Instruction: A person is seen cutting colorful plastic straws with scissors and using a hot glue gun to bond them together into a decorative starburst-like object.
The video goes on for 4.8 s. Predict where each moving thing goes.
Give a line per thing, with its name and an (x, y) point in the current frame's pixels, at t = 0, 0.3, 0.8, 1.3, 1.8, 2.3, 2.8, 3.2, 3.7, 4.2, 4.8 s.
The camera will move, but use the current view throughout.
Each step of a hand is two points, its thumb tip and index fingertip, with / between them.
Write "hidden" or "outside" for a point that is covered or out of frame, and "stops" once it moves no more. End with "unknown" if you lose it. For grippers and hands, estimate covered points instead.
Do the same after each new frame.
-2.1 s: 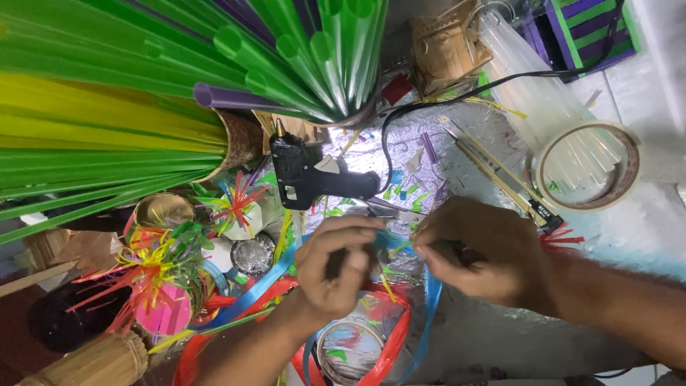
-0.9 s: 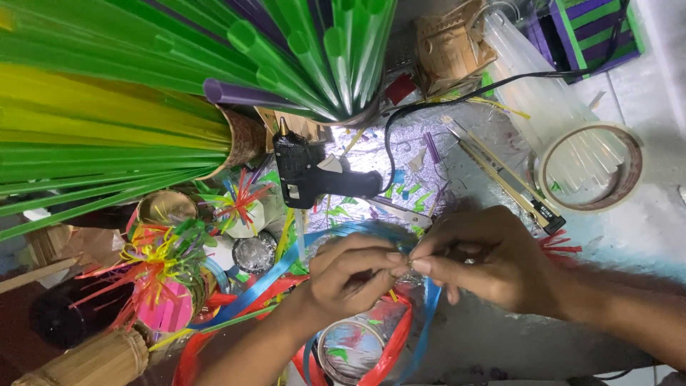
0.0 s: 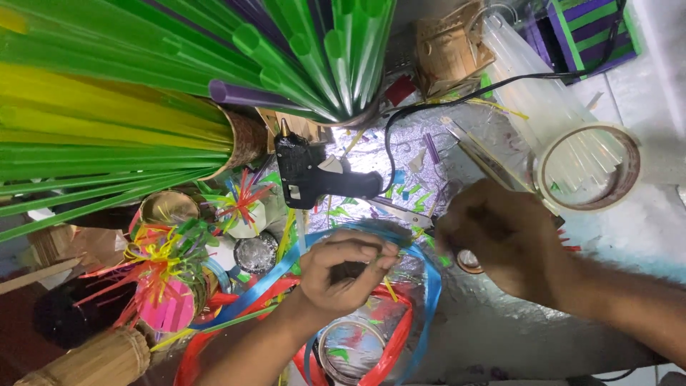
small green frayed straw piece: (394, 255) (386, 257) (396, 258) (403, 243) (410, 245) (412, 245) (409, 250) (408, 249) (412, 234) stops
left hand: (393, 260)/(370, 255) (385, 256)/(373, 249) (397, 253)/(385, 248) (367, 256)/(379, 253) (397, 256)/(399, 244) (398, 253)/(403, 243) (398, 254)/(395, 249) (410, 261)/(404, 253) (405, 256)/(405, 244) (400, 253)/(397, 237) (402, 252)/(404, 235)
right hand: (452, 224)/(453, 228) (445, 236)/(441, 255) (416, 255)/(409, 249) (433, 235)/(419, 237) (427, 243)/(417, 236) (426, 245)/(416, 236) (424, 250)/(416, 238) (428, 250)/(420, 239) (433, 237)/(425, 228) stops

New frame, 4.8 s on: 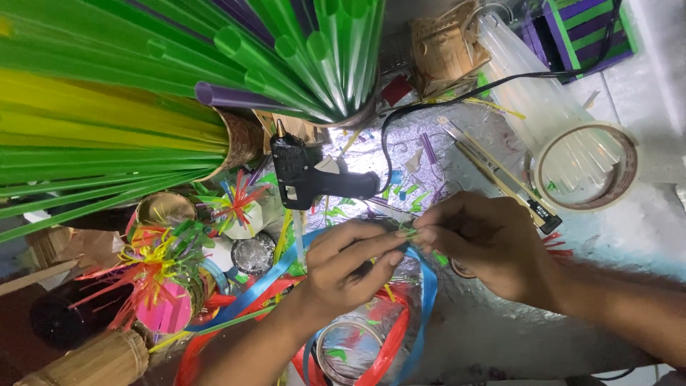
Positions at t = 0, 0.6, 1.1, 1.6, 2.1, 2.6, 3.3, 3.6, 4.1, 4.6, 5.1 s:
small green frayed straw piece: (407, 233) (404, 239) (404, 242) (404, 244) (408, 249) (398, 250) (405, 249) (391, 244) (383, 232) stops
left hand: (399, 252)/(400, 235) (406, 258)/(394, 234) (397, 254)/(397, 244) (394, 250)/(397, 245) (405, 259)/(399, 247) (378, 256)/(388, 230) (400, 257)/(396, 247) (385, 255)/(382, 245) (369, 238)/(371, 231) (375, 238)/(377, 232) (379, 243)/(383, 236)
right hand: (431, 236)/(422, 227) (419, 244)/(411, 228) (416, 248)/(409, 245) (415, 248)/(409, 246) (418, 250)/(415, 246) (410, 249)/(408, 248) (419, 250)/(414, 240) (439, 226)/(433, 223) (442, 221)/(439, 209) (478, 194)/(454, 191) (481, 208)/(465, 193)

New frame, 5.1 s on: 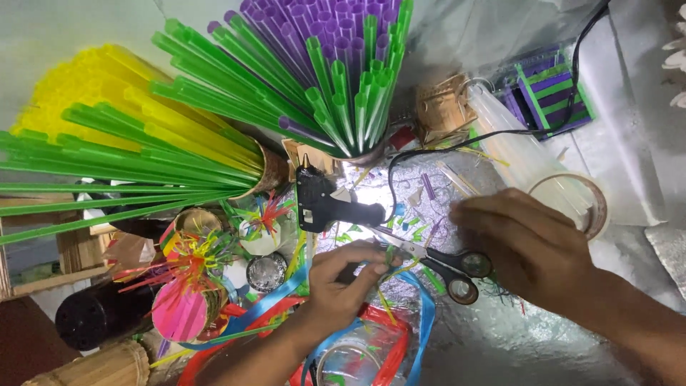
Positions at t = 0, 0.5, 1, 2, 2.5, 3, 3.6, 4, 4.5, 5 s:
small green frayed straw piece: (390, 256) (390, 255) (378, 261) (378, 269) (376, 262) (379, 255) stops
black-handled scissors: (427, 256) (425, 248) (449, 255) (427, 280) stops
left hand: (384, 263)/(387, 257) (383, 262)/(387, 264) (373, 264)/(379, 270) (377, 271)/(376, 273) (359, 274)/(372, 274) (375, 260)/(368, 264) (375, 261)/(373, 265) stops
right hand: (472, 233)/(457, 219) (463, 267)/(440, 250) (493, 297)/(458, 241) (448, 338)/(411, 279) (445, 332)/(410, 275) (443, 333)/(405, 271) (442, 336)/(406, 290) (437, 338)/(403, 288) (436, 336)/(410, 305) (436, 335)/(410, 292)

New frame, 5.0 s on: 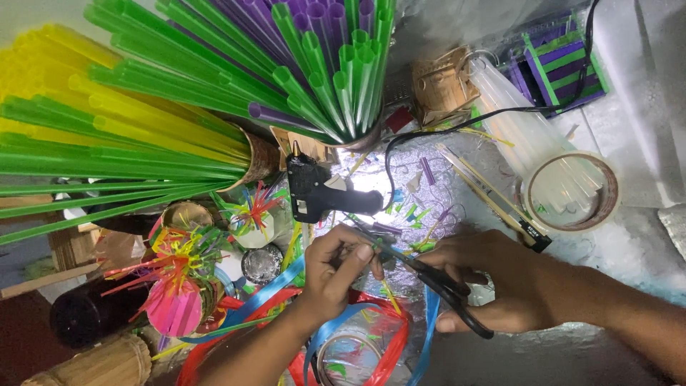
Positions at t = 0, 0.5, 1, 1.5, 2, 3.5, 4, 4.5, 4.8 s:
small green frayed straw piece: (376, 242) (375, 246) (373, 251) (387, 257) (396, 264) (395, 261) (391, 257) stops
black-handled scissors: (422, 270) (422, 270) (430, 223) (446, 199) stops
left hand: (369, 248)/(375, 255) (367, 249)/(374, 252) (364, 248)/(380, 248) (376, 254)/(387, 258) (386, 259)/(391, 268) (387, 259)/(390, 270) (372, 262)/(364, 243) (381, 266)/(385, 254) (381, 266)/(389, 251)
right hand: (437, 328)/(409, 283) (440, 326)/(407, 273) (457, 272)/(445, 216) (456, 256)/(443, 234) (403, 269)/(394, 260) (418, 272)/(399, 262) (411, 254)/(404, 261) (411, 249)/(404, 253) (411, 251)/(403, 253)

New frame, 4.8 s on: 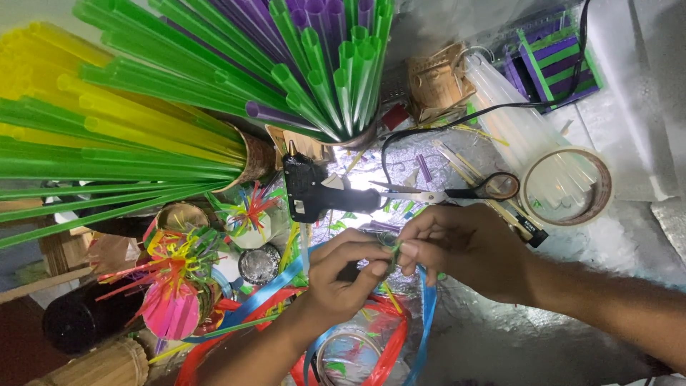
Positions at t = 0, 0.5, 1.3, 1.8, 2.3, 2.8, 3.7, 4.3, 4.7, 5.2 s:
left hand: (380, 264)/(387, 249) (377, 255)/(380, 248) (382, 252)/(381, 248) (386, 257)/(382, 253) (389, 270)/(386, 263) (390, 277)/(394, 267) (386, 259)/(393, 245) (386, 257)/(396, 240) (384, 251)/(396, 239) (384, 255)/(394, 245)

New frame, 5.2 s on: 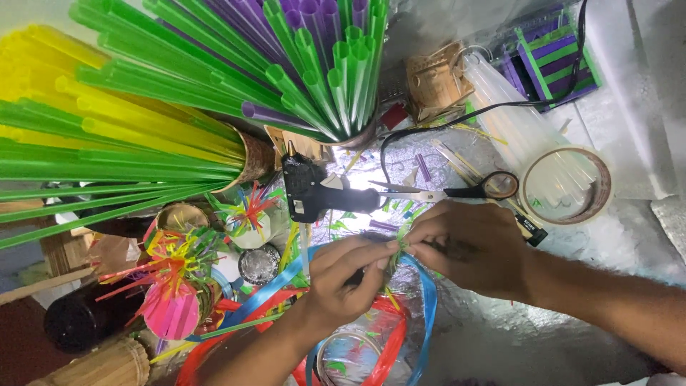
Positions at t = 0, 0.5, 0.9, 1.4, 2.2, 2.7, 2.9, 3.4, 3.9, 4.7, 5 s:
small green frayed straw piece: (402, 243) (403, 244) (442, 201) (470, 200) (487, 191) (426, 216) (418, 220) (431, 196) (409, 237) (399, 243) (398, 244)
multicolored straw starburst with red tip: hidden hidden (508, 275) (508, 275) (481, 295) (369, 238) (360, 196) (352, 187) (339, 200) (338, 214) (328, 217)
left hand: (383, 255)/(393, 245) (385, 256)/(396, 242) (380, 262)/(383, 256) (406, 281)/(390, 283) (438, 276)/(449, 275) (385, 250)/(377, 227) (366, 241)/(346, 189) (357, 237)/(334, 168) (362, 237)/(348, 184) (368, 245)/(333, 167) (367, 235)/(313, 160)
right hand: (413, 248)/(409, 243) (411, 246)/(407, 244) (456, 214)/(458, 202) (482, 208)/(482, 202) (495, 206)/(509, 201) (441, 225)/(447, 218) (430, 224)/(435, 221) (455, 202)/(446, 205) (430, 256)/(414, 246) (399, 266)/(400, 246) (406, 254)/(400, 243)

